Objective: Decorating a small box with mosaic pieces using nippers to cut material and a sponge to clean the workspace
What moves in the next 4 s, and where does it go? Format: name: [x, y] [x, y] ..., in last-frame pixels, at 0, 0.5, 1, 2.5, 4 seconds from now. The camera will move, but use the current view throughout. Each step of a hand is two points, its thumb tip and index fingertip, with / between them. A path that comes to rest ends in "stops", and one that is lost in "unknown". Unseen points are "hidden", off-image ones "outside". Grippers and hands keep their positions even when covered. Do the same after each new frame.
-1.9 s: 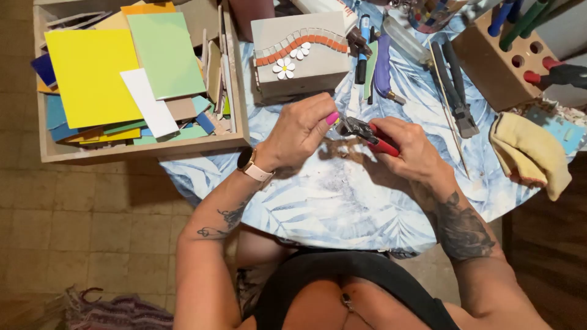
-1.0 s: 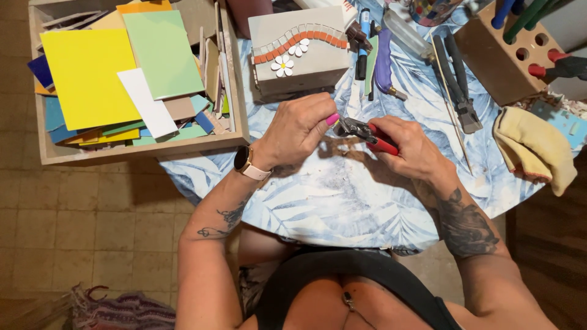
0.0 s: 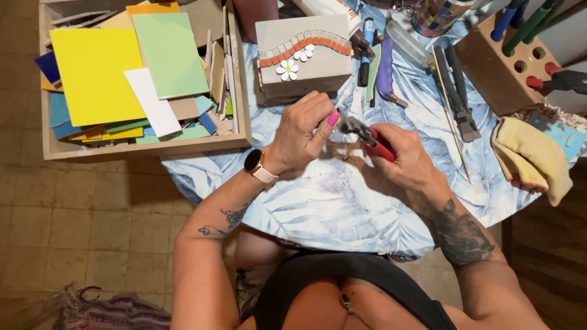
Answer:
red-handled tile nippers: [368, 138] [418, 124] [411, 132] [369, 138] [397, 119]
small yellow mosaic piece: [353, 129] [367, 135] hidden hidden [346, 125]
left hand: [337, 115]/[329, 126] [365, 129]/[364, 143] [370, 132]/[370, 151] [344, 115]/[338, 122] [346, 117]/[349, 121]
right hand: [370, 152]/[367, 135] [366, 145]/[387, 126] [364, 147]/[379, 134] [375, 155]/[367, 132] [373, 141]/[377, 129]

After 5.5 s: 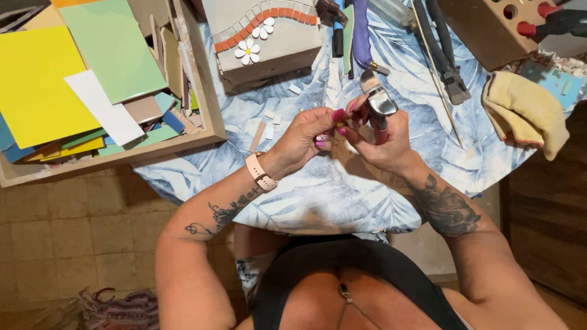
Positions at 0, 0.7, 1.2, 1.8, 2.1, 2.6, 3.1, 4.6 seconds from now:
red-handled tile nippers: [378, 109] [372, 114] [375, 115] [356, 110] [356, 114] stops
small yellow mosaic piece: [340, 124] hidden hidden [315, 102] [319, 106] hidden hidden hidden
left hand: [337, 111]/[344, 123] [337, 113]/[345, 132] [338, 117]/[341, 137] [312, 94]/[309, 113] [315, 101]/[310, 111] [317, 103]/[309, 116] [318, 106]/[308, 115] [314, 106]/[307, 118]
right hand: [338, 128]/[353, 116] [340, 127]/[355, 111] [339, 129]/[351, 116] [369, 129]/[359, 110] [367, 131]/[357, 110] [365, 135]/[354, 106] [363, 133]/[354, 106] [363, 129]/[357, 112]

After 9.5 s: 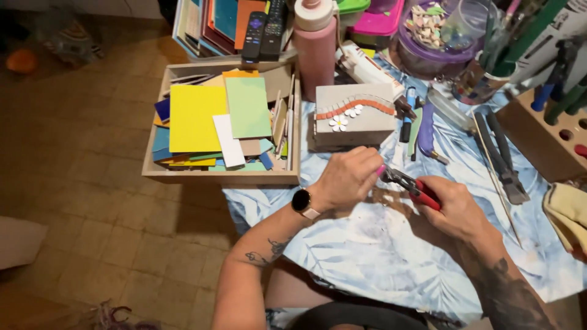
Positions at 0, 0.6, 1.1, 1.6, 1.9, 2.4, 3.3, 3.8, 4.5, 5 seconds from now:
red-handled tile nippers: [410, 186] [414, 183] [413, 183] [409, 189] [410, 189] [408, 187] [410, 191] [430, 193] [444, 209] [444, 209]
left hand: [381, 167]/[372, 172] [384, 166]/[372, 168] [381, 168]/[374, 167] [385, 169]/[376, 175] [385, 167]/[375, 175] [386, 167]/[375, 174] [386, 171]/[374, 178] [382, 163]/[374, 175] [372, 148]/[373, 166] [374, 153]/[379, 157]
right hand: [422, 204]/[414, 191] [423, 204]/[416, 183] [418, 203]/[414, 182] [417, 208]/[412, 183] [417, 208]/[411, 182] [415, 206]/[411, 180] [418, 208]/[410, 187] [430, 210]/[443, 186] [377, 163]/[377, 155] [374, 119]/[372, 117]

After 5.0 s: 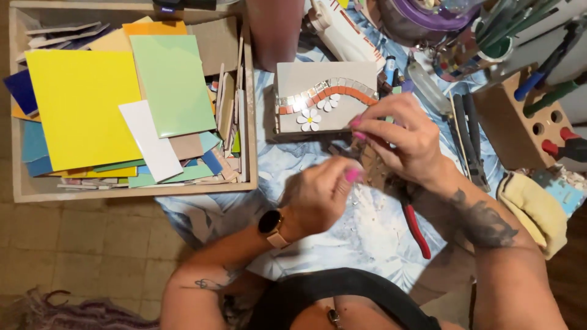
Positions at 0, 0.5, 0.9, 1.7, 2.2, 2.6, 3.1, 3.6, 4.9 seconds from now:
red-handled tile nippers: [404, 204] [404, 204] [404, 204] [404, 204] [404, 204] [418, 185] [490, 188] [406, 203] [399, 205]
small yellow mosaic piece: hidden [352, 116] [352, 115] [375, 158] [386, 195] [395, 226] [405, 236] [409, 231] [394, 223]
left hand: [357, 173]/[360, 173] [370, 188]/[370, 191] [373, 194]/[367, 194] [358, 169]/[364, 164] [407, 226]/[405, 236] [394, 228]/[393, 239] [406, 242]/[393, 247] [411, 232]/[396, 242] [386, 222]/[384, 230]
right hand: [360, 131]/[356, 127] [363, 119]/[370, 105] [353, 118]/[361, 109] [380, 157]/[391, 154] [415, 226]/[422, 227] [407, 223]/[427, 224] [516, 233]/[513, 241] [424, 241]/[425, 214] [421, 244]/[416, 217]

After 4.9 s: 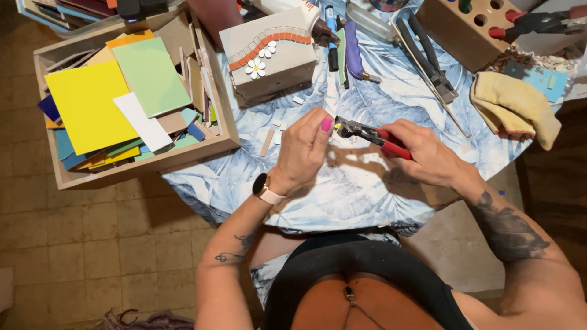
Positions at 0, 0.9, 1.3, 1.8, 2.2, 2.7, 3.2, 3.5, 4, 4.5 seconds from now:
red-handled tile nippers: [374, 137] [376, 136] [376, 136] [377, 138] [376, 139] [378, 140] [381, 141] [379, 140] [381, 141] [396, 128]
small yellow mosaic piece: [337, 126] [336, 127] [337, 128] [340, 131] [339, 135] [340, 135] [341, 137] [341, 136] stops
left hand: [323, 122]/[332, 136] [332, 124]/[330, 134] [332, 124]/[332, 135] [335, 127]/[333, 139] [337, 129]/[331, 140] [337, 129]/[331, 140] [337, 130]/[333, 143] [337, 130]/[333, 141] [337, 129]/[334, 142] [339, 132]/[342, 148]
right hand: [390, 157]/[379, 133] [391, 158]/[380, 132] [392, 157]/[380, 133] [393, 156]/[380, 134] [396, 155]/[383, 131] [396, 159]/[381, 134] [394, 154]/[386, 139] [396, 158]/[383, 131] [395, 154]/[388, 141] [353, 154]/[363, 135]

